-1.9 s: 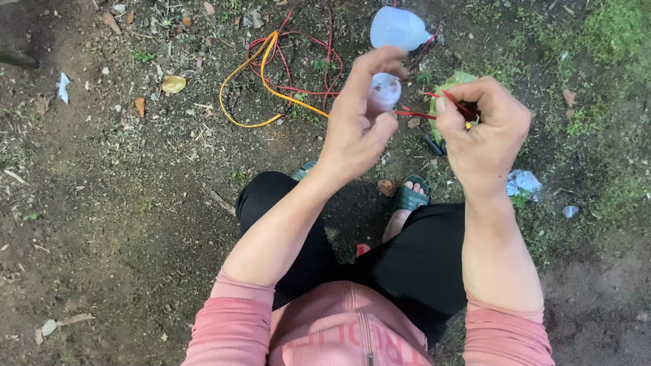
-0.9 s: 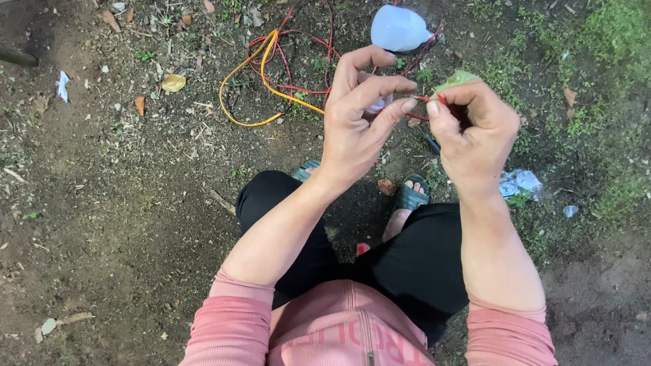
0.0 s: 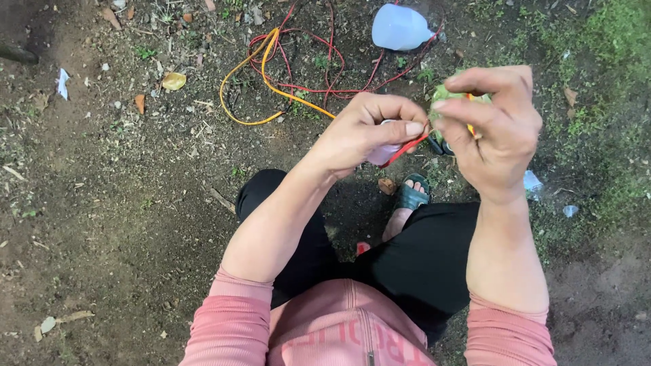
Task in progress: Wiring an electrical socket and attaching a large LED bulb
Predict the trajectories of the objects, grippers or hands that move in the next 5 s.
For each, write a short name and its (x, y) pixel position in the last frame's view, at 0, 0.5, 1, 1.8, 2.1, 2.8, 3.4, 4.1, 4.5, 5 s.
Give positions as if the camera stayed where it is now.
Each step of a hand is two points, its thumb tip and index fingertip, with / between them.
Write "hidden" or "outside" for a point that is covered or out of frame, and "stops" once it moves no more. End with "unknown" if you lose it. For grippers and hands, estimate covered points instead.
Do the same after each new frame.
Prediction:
white round lamp socket: (384, 153) (374, 156) (381, 163) (381, 165) (383, 156) (388, 136) stops
red electrical wire: (405, 149) (396, 163) (417, 159) (412, 161) (413, 165) (414, 157) (416, 159) (418, 161) (420, 156) (433, 125)
left hand: (421, 130)/(426, 134) (414, 156)/(415, 160) (425, 153)/(426, 156) (424, 155)/(421, 162) (421, 156)/(423, 157) (421, 145)/(419, 148) (425, 150)/(421, 154) (427, 151)/(423, 154) (430, 147)/(429, 150) (425, 126)/(430, 118)
right hand: (440, 114)/(438, 106) (426, 140)/(429, 140) (436, 143)/(439, 146) (431, 148)/(432, 144) (428, 148)/(435, 156) (441, 136)/(440, 134) (484, 117)/(486, 125) (449, 136)/(445, 141) (471, 119)/(472, 123) (415, 134)/(422, 124)

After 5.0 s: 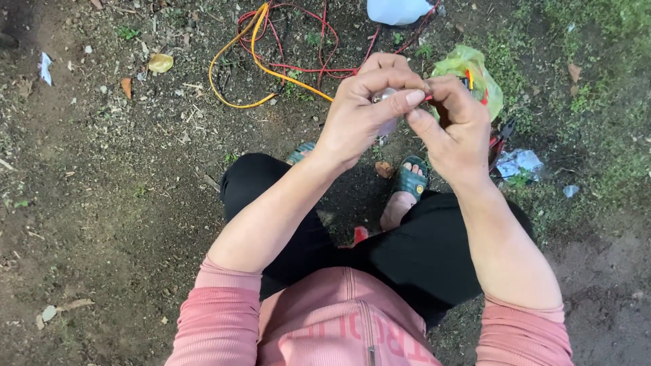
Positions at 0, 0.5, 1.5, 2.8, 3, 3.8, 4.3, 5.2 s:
white round lamp socket: (384, 110) (392, 109) (404, 96) (407, 99) (406, 99) (405, 96) (395, 95) (384, 79)
red electrical wire: (428, 99) (420, 116) (436, 104) (438, 105) (438, 104) (435, 102) (422, 126) (424, 109)
left hand: (419, 99)/(425, 90) (410, 81)/(424, 60) (408, 113)/(413, 48) (402, 123)/(416, 51) (402, 121)/(416, 51) (417, 110)/(409, 46) (415, 98)/(423, 96) (408, 90)/(411, 91)
right hand: (410, 109)/(417, 98) (434, 99)/(440, 99) (442, 104)/(449, 110) (442, 105)/(447, 111) (441, 103)/(447, 110) (440, 100)/(449, 106) (453, 98)/(453, 103) (433, 111)/(444, 120)

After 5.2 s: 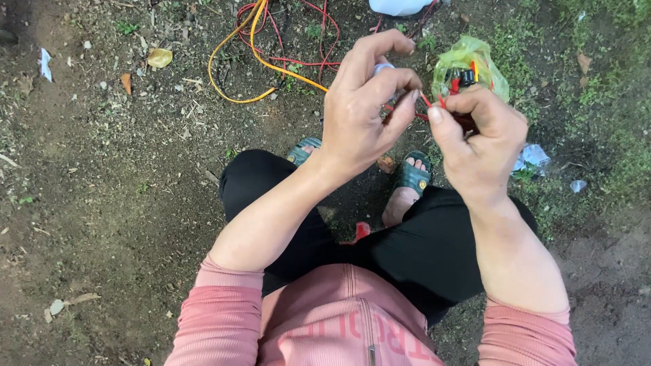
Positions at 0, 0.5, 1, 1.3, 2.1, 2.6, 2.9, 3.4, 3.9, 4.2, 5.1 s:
white round lamp socket: (384, 73) (384, 94) (384, 113) (383, 105) (382, 110) (386, 98) (389, 91) (399, 92) (400, 93) (401, 94) (412, 96)
red electrical wire: (426, 104) (417, 128) (414, 129) (413, 128) (414, 114) (418, 107) (418, 116) (429, 102) (429, 102) (429, 102) (445, 105)
left hand: (409, 85)/(412, 86) (421, 85)/(432, 79) (418, 96)/(430, 92) (419, 97)/(426, 96) (407, 74)/(423, 84) (415, 91)/(418, 92) (420, 93)/(425, 80) (414, 111)/(405, 29) (411, 110)/(405, 31) (409, 110)/(408, 34) (417, 112)/(418, 48)
right hand: (435, 106)/(447, 115) (454, 100)/(461, 104) (444, 102)/(448, 103) (440, 103)/(446, 105) (440, 94)/(446, 96) (430, 99)/(439, 101) (432, 97)/(440, 96) (441, 102)/(451, 110) (440, 103)/(451, 112) (437, 101)/(448, 111) (437, 95)/(450, 110)

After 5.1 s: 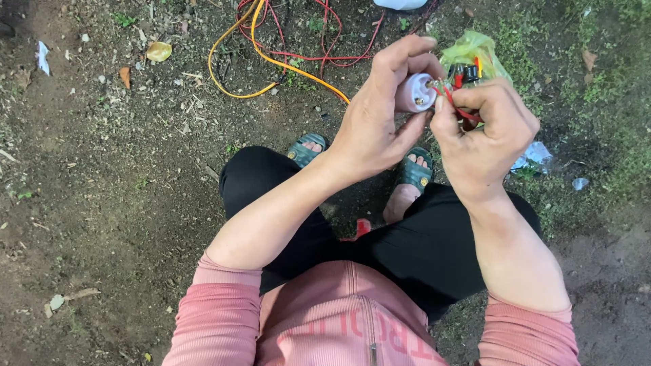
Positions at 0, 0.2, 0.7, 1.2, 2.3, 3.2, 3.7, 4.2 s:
white round lamp socket: (418, 93) (419, 95) (417, 92) (411, 92) (382, 98) (382, 103) (392, 99) (395, 95)
red electrical wire: (452, 102) (452, 102) (449, 94) (434, 98) (424, 103) (412, 115) (325, 82) (334, 74)
black-handled screwdriver: (437, 111) (437, 111) (437, 111) (437, 111) (437, 111) (507, 64) (514, 125) (507, 114)
left hand: (423, 109)/(425, 43) (428, 105)/(427, 52) (418, 113)/(425, 45) (426, 103)/(413, 37) (396, 106)/(377, 52) (396, 109)/(383, 52) (400, 107)/(395, 45) (401, 107)/(401, 41)
right hand: (443, 91)/(456, 107) (444, 90)/(455, 107) (443, 91)/(454, 104) (434, 97)/(440, 102) (447, 133)/(450, 128) (499, 75)/(517, 64) (547, 101)/(594, 89) (534, 101)/(576, 90)

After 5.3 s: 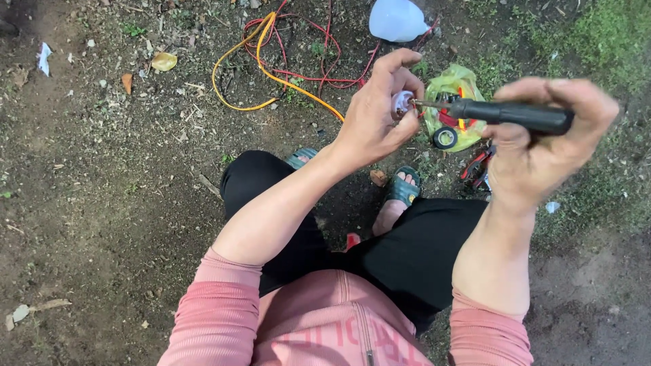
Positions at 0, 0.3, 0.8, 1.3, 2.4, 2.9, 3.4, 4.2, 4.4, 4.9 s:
white round lamp socket: (403, 104) (401, 101) (401, 101) (399, 100) (379, 99) (382, 100) (390, 102) (385, 42) (367, 32) (339, 83)
red electrical wire: (351, 82) (349, 81) (348, 80) (347, 81) (313, 84) (320, 82) (327, 82) (304, 55) (292, 45) (279, 72)
black-handled screwdriver: (498, 112) (500, 105) (500, 97) (496, 98) (475, 106) (471, 105) (476, 112) (472, 60) (448, 48) (400, 90)
left hand: (408, 116)/(415, 60) (406, 115)/(411, 58) (408, 114)/(412, 57) (405, 113)/(410, 56) (387, 104)/(382, 92) (384, 106)/(394, 90) (393, 112)/(406, 60) (380, 56)/outside (368, 46)/outside (336, 92)/(345, 39)
right hand: (507, 126)/(554, 93) (508, 106)/(548, 88) (530, 104)/(562, 81) (519, 101)/(548, 85) (486, 105)/(501, 85) (494, 107)/(490, 105) (472, 118)/(498, 106) (472, 67)/(493, 56) (450, 62)/(463, 34) (408, 102)/(411, 82)

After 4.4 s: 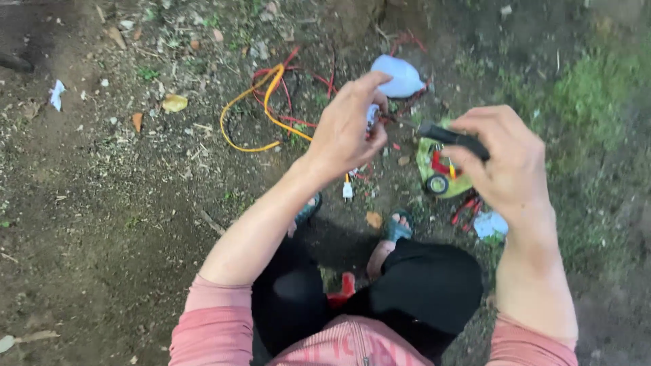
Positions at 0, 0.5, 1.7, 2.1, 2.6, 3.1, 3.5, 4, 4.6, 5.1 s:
white round lamp socket: (372, 116) (345, 153) (353, 158) (354, 160) (361, 150) (375, 165) (363, 155) (365, 163) (362, 179) (361, 182)
red electrical wire: (305, 123) (291, 140) (359, 115) (359, 116) (365, 119) (379, 126) (369, 118) (367, 123) (360, 130) (361, 130)
black-handled screwdriver: (442, 135) (400, 166) (395, 162) (398, 173) (412, 164) (396, 171) (411, 166) (405, 168) (399, 180) (399, 188)
left hand: (372, 124)/(387, 80) (342, 158)/(353, 121) (365, 173)/(365, 150) (366, 175)/(370, 143) (372, 159)/(366, 123) (378, 175)/(381, 150) (375, 165)/(373, 147) (377, 174)/(373, 153) (364, 181)/(368, 167) (363, 185)/(368, 171)
right hand: (444, 148)/(456, 126) (407, 176)/(410, 162) (399, 167)/(403, 159) (404, 177)/(403, 171) (393, 181)/(397, 159) (380, 186)/(387, 163) (412, 170)/(417, 160) (408, 172)/(413, 162) (400, 185)/(401, 174) (402, 192)/(397, 187)

